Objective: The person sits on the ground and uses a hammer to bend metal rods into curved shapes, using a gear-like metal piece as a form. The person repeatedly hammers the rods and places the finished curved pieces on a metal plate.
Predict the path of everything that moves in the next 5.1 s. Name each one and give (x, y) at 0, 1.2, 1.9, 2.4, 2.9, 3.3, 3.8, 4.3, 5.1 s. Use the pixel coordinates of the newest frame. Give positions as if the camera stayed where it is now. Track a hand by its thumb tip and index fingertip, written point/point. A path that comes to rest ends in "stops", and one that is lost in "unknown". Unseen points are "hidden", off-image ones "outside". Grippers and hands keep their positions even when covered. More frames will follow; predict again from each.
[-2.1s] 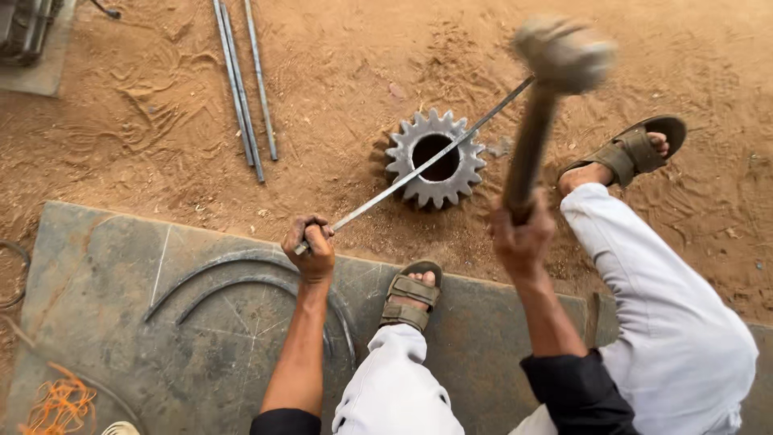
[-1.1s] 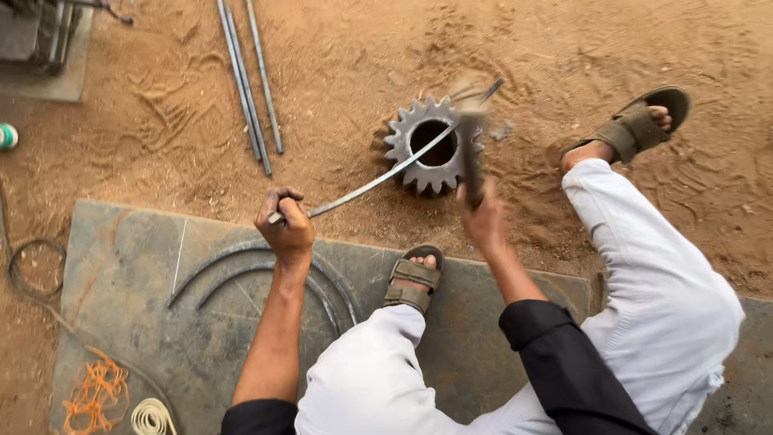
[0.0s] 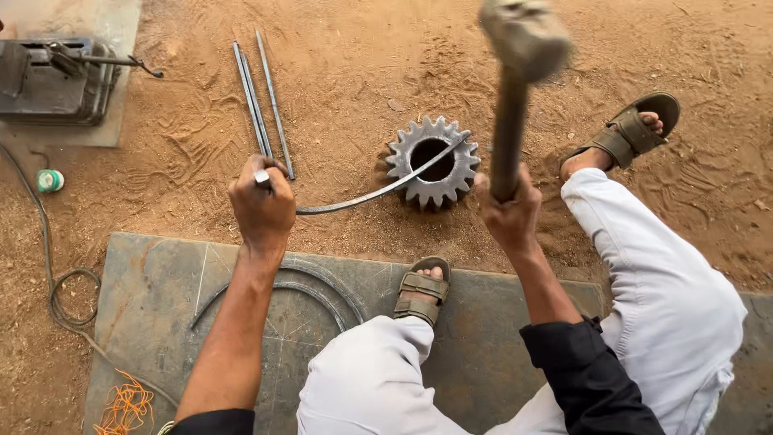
wooden-handled hammer: (512, 97) (470, 204) (478, 202) (558, 159) (515, 138) (470, 168) (560, 97) (461, 175) (459, 145)
curved metal rod: (350, 203) (343, 201) (454, 152) (439, 158) (424, 168) (401, 182) (400, 194) (381, 194) (352, 209)
left hand: (267, 167)/(282, 172) (262, 159)/(276, 165) (347, 208)/(351, 201) (335, 213)/(340, 205) (331, 212)/(340, 206) (304, 209)/(315, 204) (303, 204)/(313, 199) (285, 207)/(298, 201) (273, 177)/(288, 174)
right hand: (483, 182)/(494, 175) (480, 265)/(487, 257) (477, 249)/(489, 259) (491, 202)/(494, 197) (496, 206)/(501, 211) (468, 217)/(476, 218) (502, 190)/(512, 185) (461, 222)/(479, 223) (463, 219)/(477, 219)

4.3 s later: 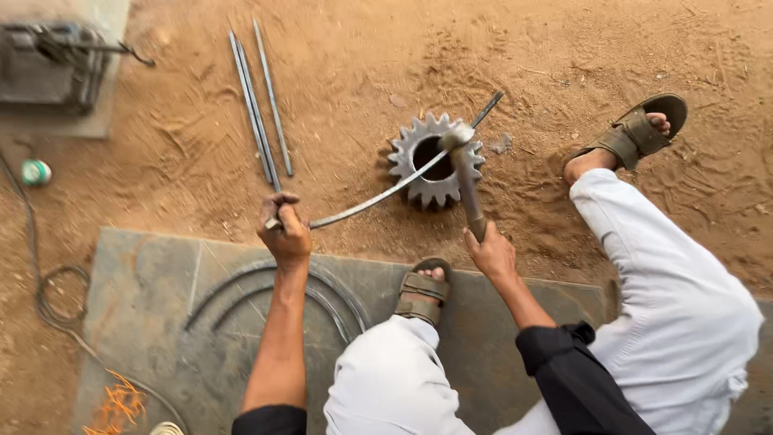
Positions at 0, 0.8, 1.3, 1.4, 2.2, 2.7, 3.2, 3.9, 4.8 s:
wooden-handled hammer: (465, 175) (465, 145) (463, 176) (470, 150) (476, 206) (496, 212) (493, 251) (506, 246) (522, 182)
curved metal rod: (384, 195) (355, 210) (344, 206) (342, 203) (345, 205) (417, 234) (472, 132) (439, 159) (436, 154)
left hand: (285, 207)/(298, 200) (273, 176)/(289, 173) (269, 143)/(285, 143) (271, 136)/(286, 138) (277, 124)/(287, 127) (291, 221)/(295, 218) (330, 212)/(366, 216) (321, 195)/(338, 216) (337, 206)/(351, 225)
right hand: (464, 224)/(482, 225) (467, 221)/(481, 222) (462, 234)/(479, 218) (470, 223)/(483, 220) (475, 260)/(485, 264) (455, 246)/(480, 206) (461, 116)/(449, 111) (494, 247)/(531, 243) (496, 228)/(510, 227)

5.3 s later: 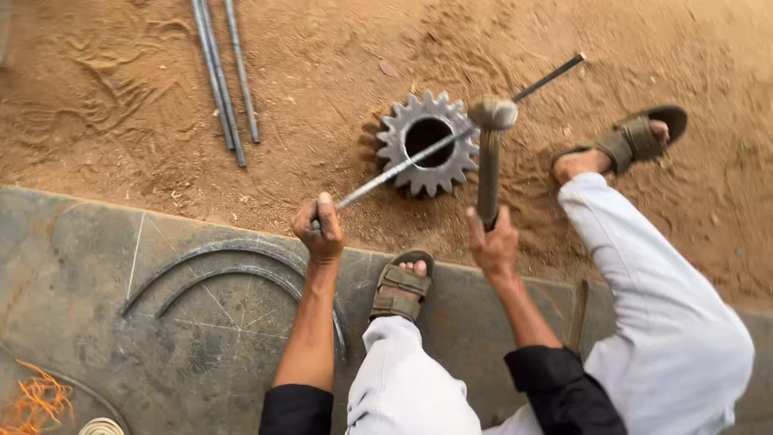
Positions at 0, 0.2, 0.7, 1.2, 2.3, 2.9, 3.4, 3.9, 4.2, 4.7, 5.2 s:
wooden-handled hammer: (489, 160) (559, 132) (486, 145) (445, 167) (527, 112) (482, 117) (468, 145) (460, 178) (465, 195) (465, 201) (469, 205)
curved metal rod: (432, 150) (425, 152) (403, 154) (386, 178) (350, 202) (341, 199) (339, 204) (339, 209) (397, 189) (426, 184) (431, 150)
left hand: (319, 193)/(331, 213) (308, 185)/(317, 205) (291, 172)/(296, 199) (277, 168)/(283, 191) (294, 119)/(303, 149) (300, 81)/(307, 119) (304, 70)/(304, 97) (300, 89)/(307, 120) (244, 159)/(260, 188) (276, 204)/(286, 205) (284, 131)/(303, 156)
right hand: (471, 215)/(485, 219) (506, 195)/(521, 190) (467, 210)/(480, 215) (450, 209)/(468, 201) (475, 199)/(488, 195) (471, 200)/(486, 202) (463, 211)/(476, 211) (466, 237)/(479, 229) (458, 253)/(466, 250) (456, 259)/(466, 258) (457, 243)/(469, 249)

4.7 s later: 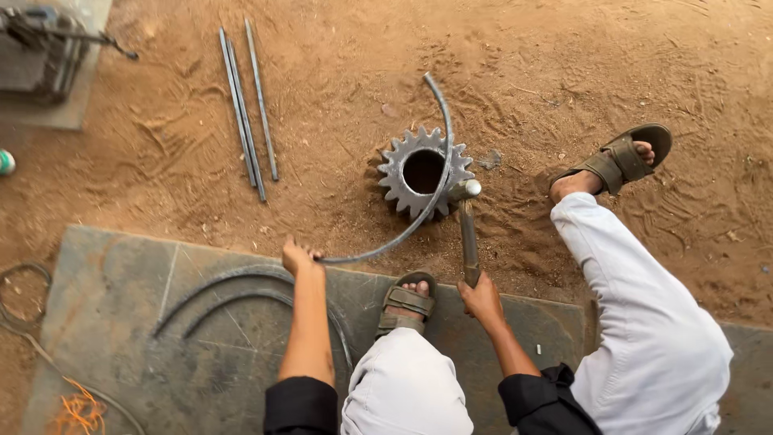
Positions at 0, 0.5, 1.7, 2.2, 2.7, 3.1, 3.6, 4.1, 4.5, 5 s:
wooden-handled hammer: (467, 227) (472, 231) (568, 151) (500, 144) (460, 170) (444, 190) (474, 147) (471, 235) (498, 251) (498, 251)
curved metal rod: (426, 211) (421, 178) (396, 185) (368, 197) (352, 206) (342, 206) (330, 210) (329, 218) (365, 271) (216, 195)
left hand: (288, 234)/(297, 235) (290, 167)/(308, 188) (288, 185)/(303, 206) (280, 165)/(294, 192) (271, 149)/(281, 179) (274, 136)/(282, 170) (282, 115)/(291, 147) (272, 125)/(280, 156) (228, 210)/(230, 241) outside
right hand: (459, 283)/(470, 282) (459, 267)/(472, 273) (489, 204)/(490, 204) (474, 212)/(484, 213) (455, 231)/(464, 233) (446, 228)/(464, 224) (453, 212)/(466, 209) (461, 290)/(470, 291) (424, 260)/(428, 218) (284, 240)/(278, 232)

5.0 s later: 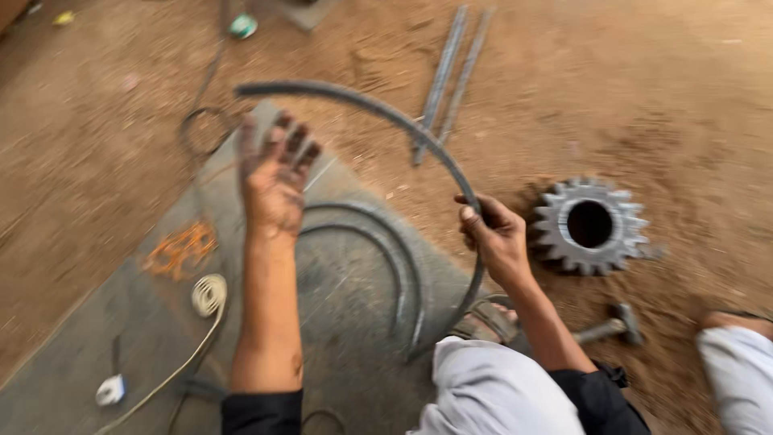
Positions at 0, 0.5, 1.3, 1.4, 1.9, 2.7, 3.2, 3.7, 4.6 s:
curved metal rod: (435, 147) (366, 194) (375, 218) (374, 218) (383, 226) (390, 234) (388, 235) (387, 227) (389, 237)
left hand: (273, 141)/(252, 117) (421, 330)/(414, 320) (434, 307)/(430, 309) (435, 307)/(430, 310) (432, 304)/(426, 309) (336, 215)/(333, 195) (336, 210)/(331, 198) (348, 205)/(344, 192) (378, 235)/(378, 227)
right hand: (463, 214)/(458, 204) (390, 229)/(388, 229) (395, 244)/(390, 222) (395, 246)/(391, 224) (418, 267)/(417, 257) (415, 294)/(424, 286) stops

